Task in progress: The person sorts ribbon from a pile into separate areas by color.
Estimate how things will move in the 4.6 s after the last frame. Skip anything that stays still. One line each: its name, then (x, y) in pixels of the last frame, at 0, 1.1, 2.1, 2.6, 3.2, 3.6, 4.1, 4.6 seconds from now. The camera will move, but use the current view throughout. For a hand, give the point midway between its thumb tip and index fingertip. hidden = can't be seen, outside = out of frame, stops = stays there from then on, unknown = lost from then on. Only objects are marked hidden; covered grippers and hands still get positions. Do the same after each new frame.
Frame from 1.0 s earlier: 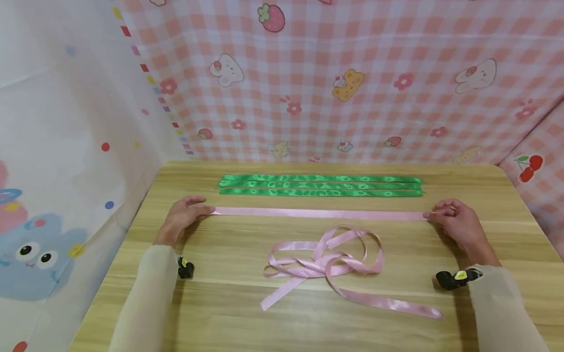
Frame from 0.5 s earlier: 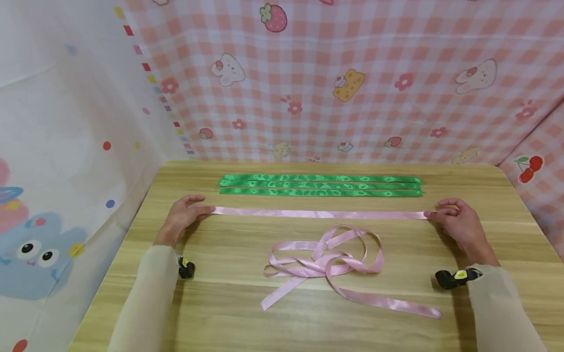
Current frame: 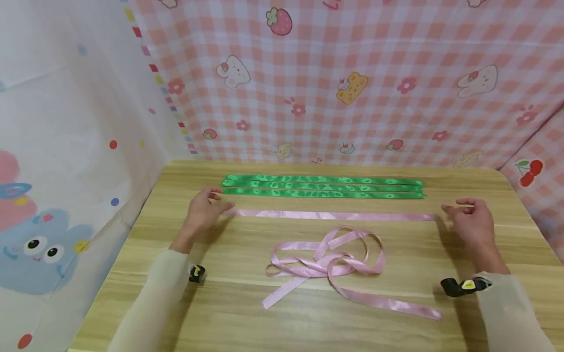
pink satin ribbon: (326, 242) (335, 242) (331, 236) (330, 238) (332, 229) (338, 230) (341, 230) (338, 215)
left hand: (231, 198) (329, 242) (305, 215) (307, 222) (241, 214) (226, 215) (211, 210) (203, 202)

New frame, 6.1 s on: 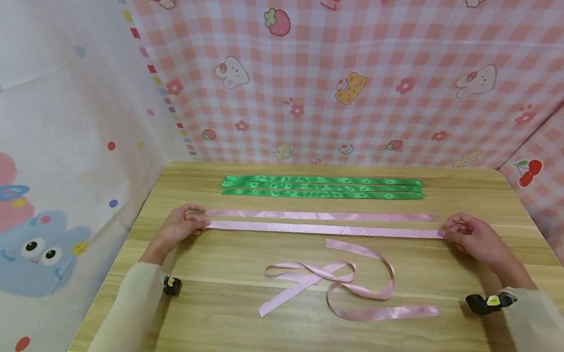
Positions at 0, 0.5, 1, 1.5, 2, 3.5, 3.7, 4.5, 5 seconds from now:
pink satin ribbon: (290, 265) (290, 265) (290, 265) (290, 265) (290, 265) (318, 274) (330, 256) (326, 253) (325, 249)
left hand: (210, 215) (209, 208) (209, 209) (209, 209) (203, 205) (314, 261) (321, 252) (321, 240) (307, 236)
right hand: (434, 227) (431, 218) (432, 218) (431, 218) (439, 211) (323, 271) (333, 251) (326, 243) (341, 237)

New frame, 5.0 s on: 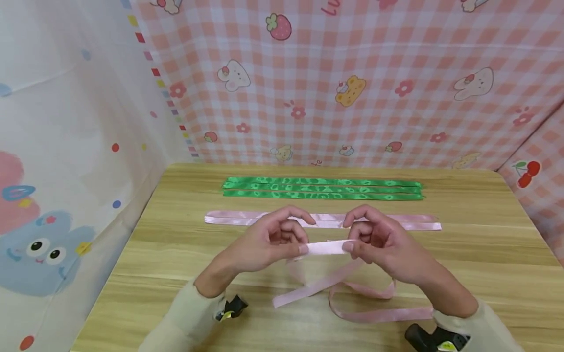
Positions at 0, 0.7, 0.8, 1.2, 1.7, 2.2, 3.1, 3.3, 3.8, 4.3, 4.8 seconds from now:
pink satin ribbon: (326, 248) (333, 245) (335, 247) (338, 247) (340, 245) (338, 242) (332, 240) (328, 233) stops
left hand: (308, 236) (261, 237) (255, 239) (237, 235) (225, 230) (220, 226) (209, 223) (208, 219) stops
right hand: (342, 236) (402, 226) (411, 227) (436, 236) (451, 234) (454, 238) (450, 237) (446, 231) (442, 228) stops

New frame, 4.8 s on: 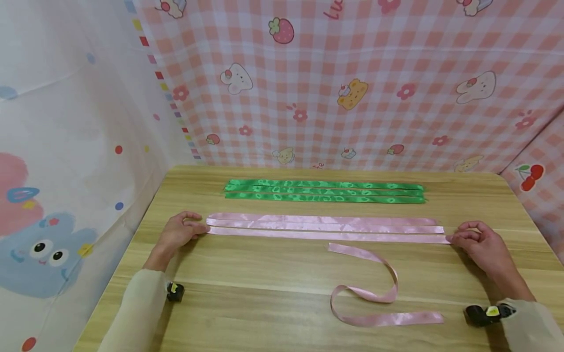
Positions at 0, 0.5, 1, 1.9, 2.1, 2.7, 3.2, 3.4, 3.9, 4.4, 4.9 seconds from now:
pink satin ribbon: (360, 292) (360, 292) (360, 292) (338, 278) (338, 277) (333, 274) (332, 278) (326, 276) (329, 270) (334, 261) (336, 255)
left hand: (208, 220) (214, 217) (270, 237) (331, 267) (331, 262) (317, 254) (305, 252) (314, 258) (291, 251) (256, 238) (234, 232)
right hand: (444, 230) (437, 234) (369, 268) (340, 268) (340, 264) (340, 262) (346, 267) (328, 272) (349, 266) (383, 261) (409, 255)

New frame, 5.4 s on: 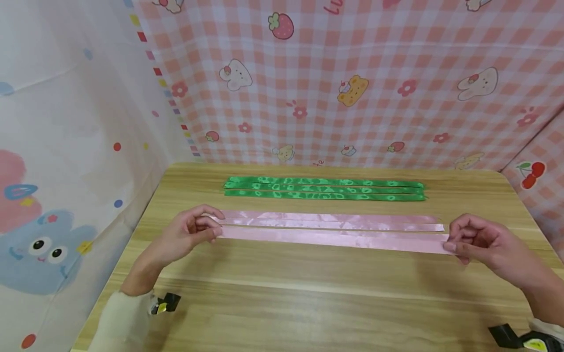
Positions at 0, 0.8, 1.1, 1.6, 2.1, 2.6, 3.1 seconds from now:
pink satin ribbon: (335, 241) (336, 250) (333, 257) (333, 256) (328, 250) (327, 244) (327, 243)
left hand: (223, 223) (216, 233) (215, 236) (212, 233) (211, 230) (210, 226) (210, 225)
right hand: (440, 240) (454, 249) (451, 257) (451, 259) (441, 250) (439, 243) (439, 241)

